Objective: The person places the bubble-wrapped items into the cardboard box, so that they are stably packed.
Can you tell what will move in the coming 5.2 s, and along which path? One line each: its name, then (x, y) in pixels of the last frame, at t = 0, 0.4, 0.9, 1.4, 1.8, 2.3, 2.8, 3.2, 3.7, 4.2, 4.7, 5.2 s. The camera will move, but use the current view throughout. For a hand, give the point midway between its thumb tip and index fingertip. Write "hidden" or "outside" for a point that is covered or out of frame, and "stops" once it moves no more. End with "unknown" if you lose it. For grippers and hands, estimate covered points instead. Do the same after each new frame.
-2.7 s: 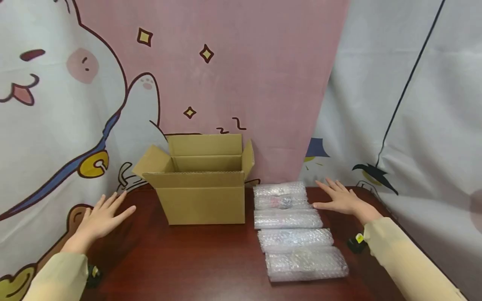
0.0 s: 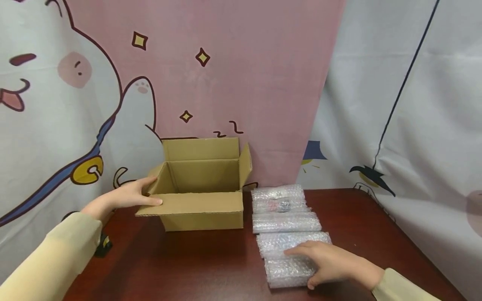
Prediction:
thick bubble-wrapped bundle: (305, 272) (304, 271) (303, 260) (298, 251) (282, 240) (260, 217) (244, 187) (229, 168) (211, 165) (203, 166) (201, 176) (200, 180)
right hand: (302, 271) (301, 270) (299, 260) (294, 250) (281, 237) (259, 215) (240, 185) (224, 165) (206, 163) (199, 164) (197, 173) (197, 177)

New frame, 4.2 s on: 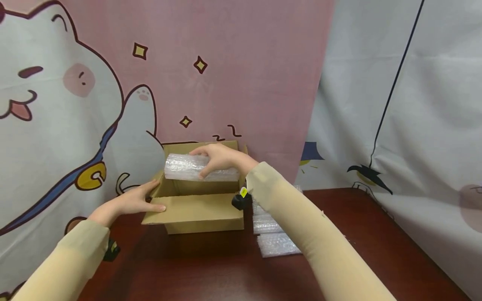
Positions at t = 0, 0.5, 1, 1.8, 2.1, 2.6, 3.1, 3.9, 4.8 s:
thick bubble-wrapped bundle: (203, 168) (201, 178) (200, 182) (201, 180) (201, 183) (202, 187) (202, 188) hidden hidden
right hand: (198, 166) (197, 176) (197, 180) (197, 179) (198, 181) (200, 186) (201, 186) (197, 185) (210, 182)

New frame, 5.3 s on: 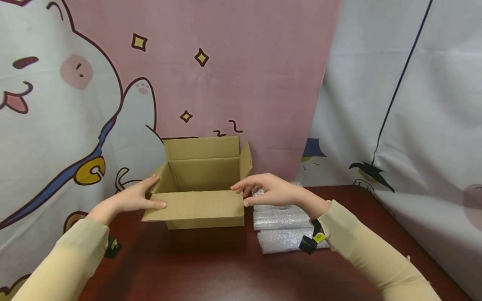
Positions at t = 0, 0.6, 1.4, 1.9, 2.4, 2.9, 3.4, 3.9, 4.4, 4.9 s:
flat bubble-wrapped bundle: (293, 240) (293, 240) (293, 240) (293, 240) (294, 244) (295, 245) (296, 236) (298, 222) (298, 207) (291, 182)
right hand: (243, 197) (281, 227) (295, 238) (294, 240) (294, 246) (295, 246) (296, 240) (297, 226) (297, 211) (286, 185)

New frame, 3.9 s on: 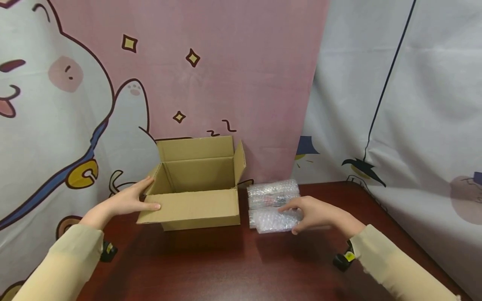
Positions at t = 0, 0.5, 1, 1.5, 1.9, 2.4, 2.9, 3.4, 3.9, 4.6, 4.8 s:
flat bubble-wrapped bundle: (291, 219) (291, 204) (283, 180) (255, 165) (228, 164) (207, 160) (198, 154) (195, 159) (197, 167) stops
right hand: (291, 223) (290, 208) (279, 183) (255, 167) (226, 165) (205, 161) (196, 157) (192, 161) (196, 169) stops

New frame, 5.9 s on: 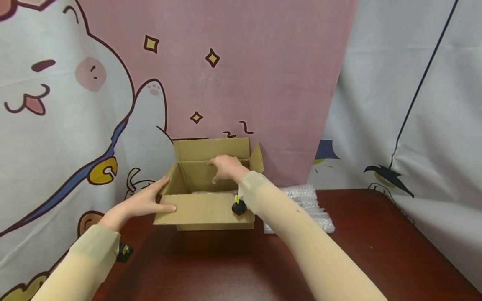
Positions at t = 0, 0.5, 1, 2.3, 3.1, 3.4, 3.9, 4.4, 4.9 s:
slim bubble-wrapped bundle: (271, 227) (271, 227) (271, 227) (271, 227) (271, 227) (299, 226) stops
right hand: (215, 173) (215, 172) (215, 165) (287, 211) (297, 219) (298, 222) stops

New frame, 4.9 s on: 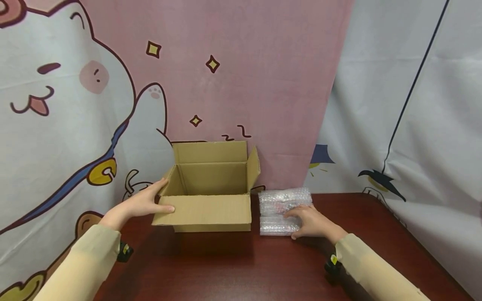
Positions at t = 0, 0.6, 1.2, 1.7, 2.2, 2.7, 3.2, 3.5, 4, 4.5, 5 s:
slim bubble-wrapped bundle: (291, 225) (296, 215) (305, 204) (319, 194) (327, 172) (302, 150) (267, 141) (249, 143) (222, 154) (211, 157) (204, 164)
right hand: (293, 228) (295, 217) (300, 204) (306, 194) (311, 173) (291, 151) (259, 141) (242, 143) (217, 153) (207, 156) (204, 163)

